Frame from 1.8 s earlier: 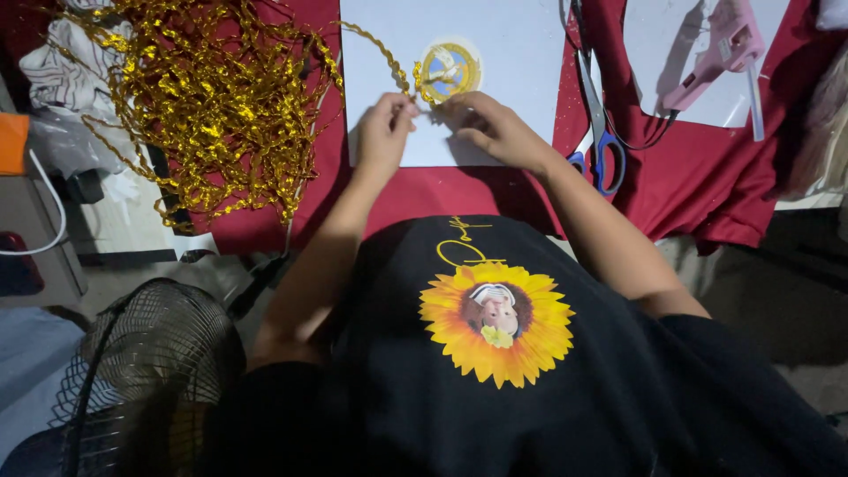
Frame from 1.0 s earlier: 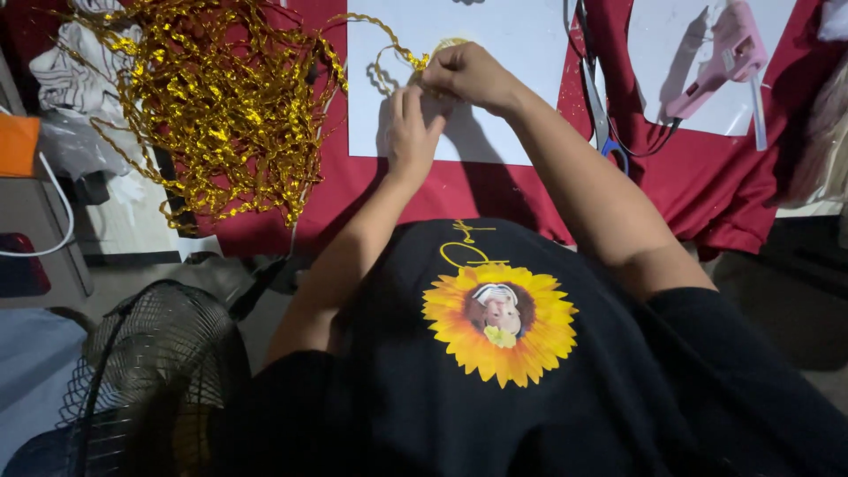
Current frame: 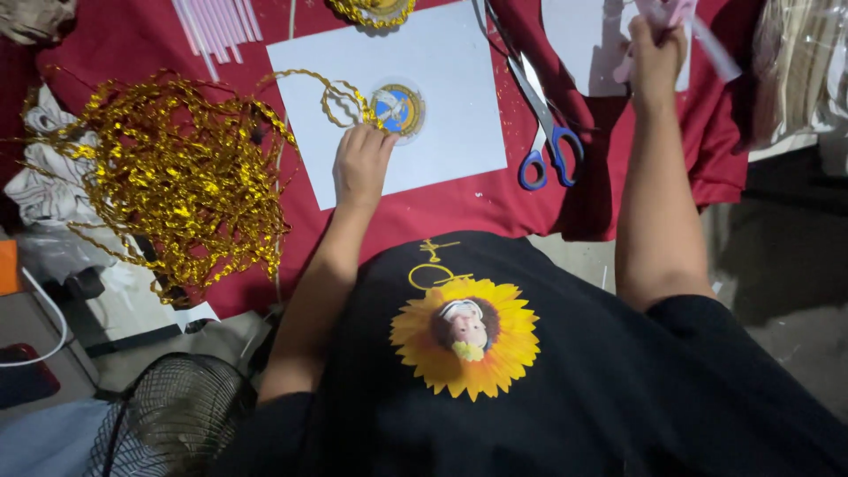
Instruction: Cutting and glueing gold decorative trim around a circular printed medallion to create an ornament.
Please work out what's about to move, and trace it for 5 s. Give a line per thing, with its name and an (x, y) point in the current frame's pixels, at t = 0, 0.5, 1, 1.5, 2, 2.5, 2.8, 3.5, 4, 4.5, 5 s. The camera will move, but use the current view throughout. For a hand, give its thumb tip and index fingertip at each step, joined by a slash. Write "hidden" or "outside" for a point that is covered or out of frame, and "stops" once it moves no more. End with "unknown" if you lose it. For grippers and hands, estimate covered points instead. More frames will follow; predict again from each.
pink hot glue gun: (662, 16) (689, 24) (483, 123) (495, 103) (507, 80) (432, 145) (429, 143) (428, 141) (430, 140) (433, 142) (440, 142)
right hand: (637, 23)/(643, 20) (684, 9)/(674, 10) (494, 136)/(497, 127) (599, 60)/(585, 74) (518, 106)/(511, 111) (439, 153)/(446, 151) (436, 150)/(445, 148) (436, 148)/(443, 145) (436, 148)/(445, 147) (439, 150)/(448, 149) (445, 152)/(453, 154)

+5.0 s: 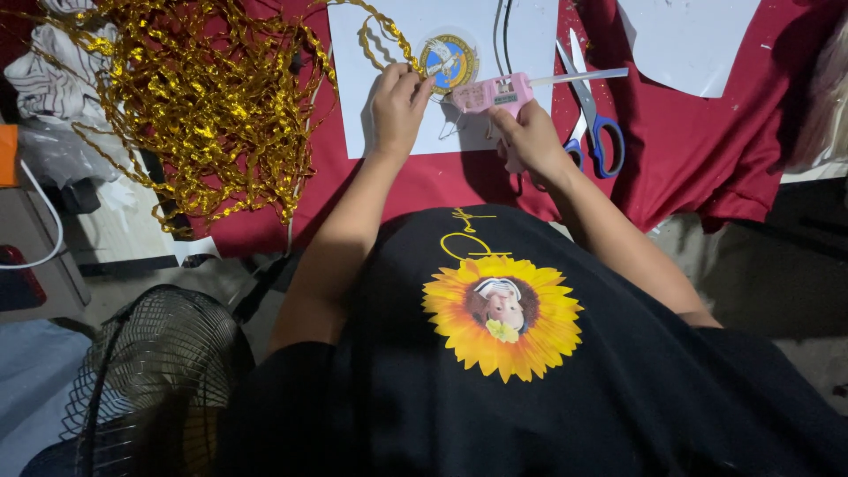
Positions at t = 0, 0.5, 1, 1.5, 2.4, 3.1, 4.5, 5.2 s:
pink hot glue gun: (498, 94) (504, 96) (512, 97) (516, 96) (527, 91) (525, 89) (723, 45) (723, 45)
left hand: (432, 82)/(419, 83) (432, 82)/(420, 81) (432, 83)/(419, 84) (431, 84)/(419, 84) (432, 84)/(420, 85) (432, 84)/(420, 85) (433, 86)/(420, 87) (427, 99)/(422, 88)
right hand: (493, 111)/(498, 115) (499, 110)/(504, 117) (507, 112)/(508, 129) (509, 113)/(512, 119) (522, 104)/(520, 128) (519, 105)/(522, 106) (687, 118)/(696, 117) (435, 75)/(442, 75)

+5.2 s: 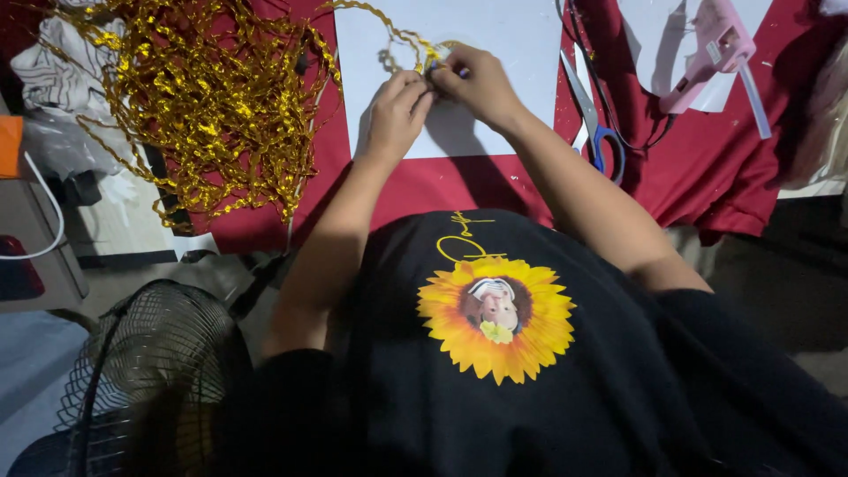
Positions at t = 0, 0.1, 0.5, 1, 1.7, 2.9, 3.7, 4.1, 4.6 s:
gold decorative trim strand: (421, 56) (426, 62) (433, 89) (437, 93) (442, 97) stops
left hand: (428, 99)/(424, 89) (430, 101)/(428, 92) (429, 108)/(434, 98) (427, 111)/(438, 100) (423, 108)/(432, 96) (431, 109)/(440, 103) (435, 116)/(452, 106) (439, 120)/(457, 108) (442, 122)/(456, 108)
right hand: (436, 76)/(444, 76) (450, 86)/(456, 88) (466, 113)/(470, 111) (472, 121)/(475, 115) (482, 119)/(483, 108) (483, 119)/(483, 110) (492, 99)/(492, 94) stops

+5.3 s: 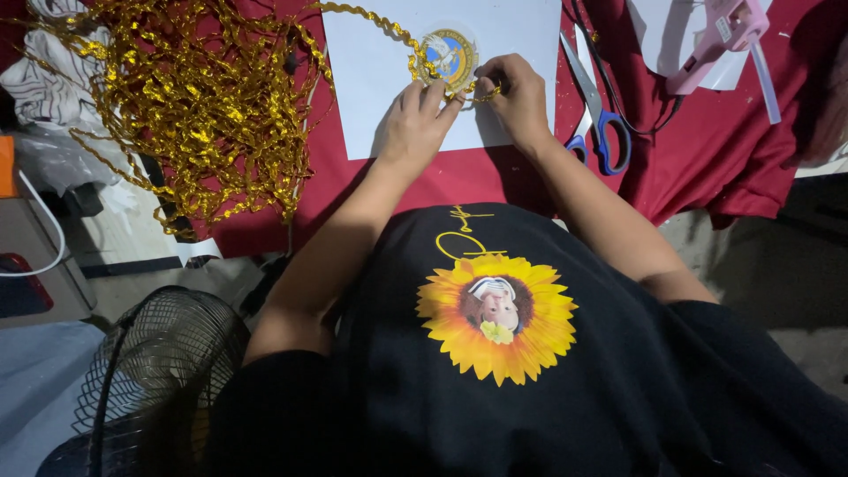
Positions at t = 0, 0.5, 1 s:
right hand: (480, 79)/(486, 70) (478, 76)/(484, 69) (485, 108)/(487, 84)

